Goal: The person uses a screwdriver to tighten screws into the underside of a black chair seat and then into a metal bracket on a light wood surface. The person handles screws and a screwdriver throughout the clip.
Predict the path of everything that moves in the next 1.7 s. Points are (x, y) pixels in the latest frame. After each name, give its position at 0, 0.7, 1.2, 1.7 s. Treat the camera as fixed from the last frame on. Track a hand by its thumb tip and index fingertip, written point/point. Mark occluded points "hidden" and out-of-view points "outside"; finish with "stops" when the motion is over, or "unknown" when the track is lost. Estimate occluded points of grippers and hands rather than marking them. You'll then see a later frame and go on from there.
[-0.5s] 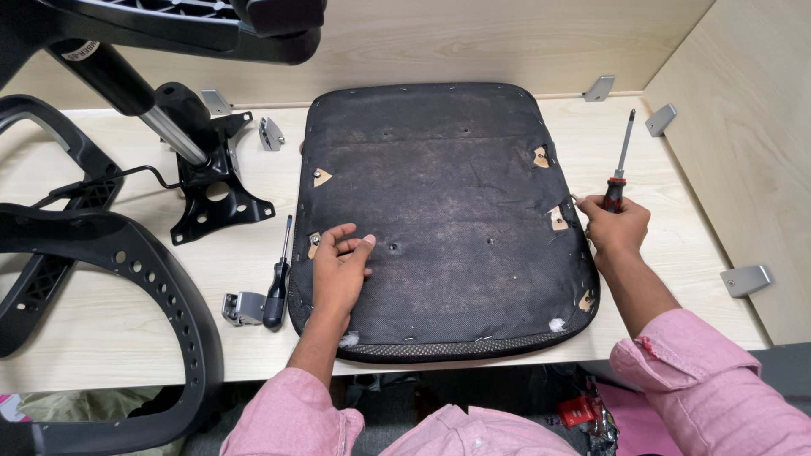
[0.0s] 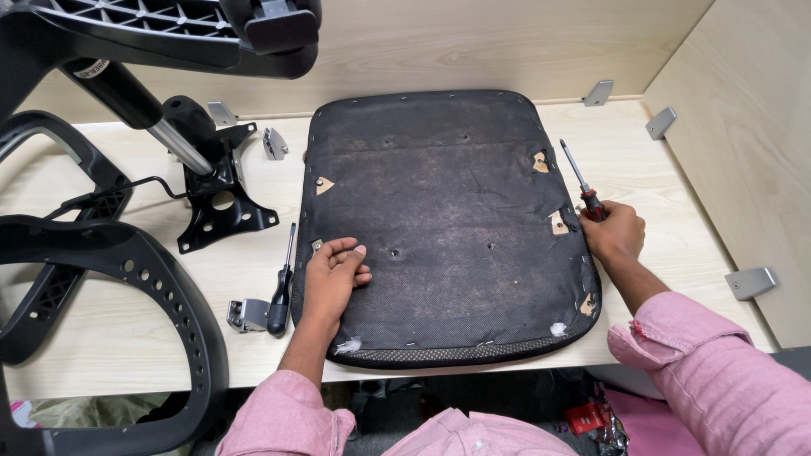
red and black handled screwdriver: (585, 189) (586, 183) (433, 185) (354, 175)
left hand: (362, 249)/(356, 243) (341, 268)/(331, 247) (323, 255)/(319, 247) (327, 252)/(319, 250)
right hand: (581, 217)/(588, 216) (585, 215)/(592, 206) (449, 230)/(452, 197) (361, 172)/(377, 138)

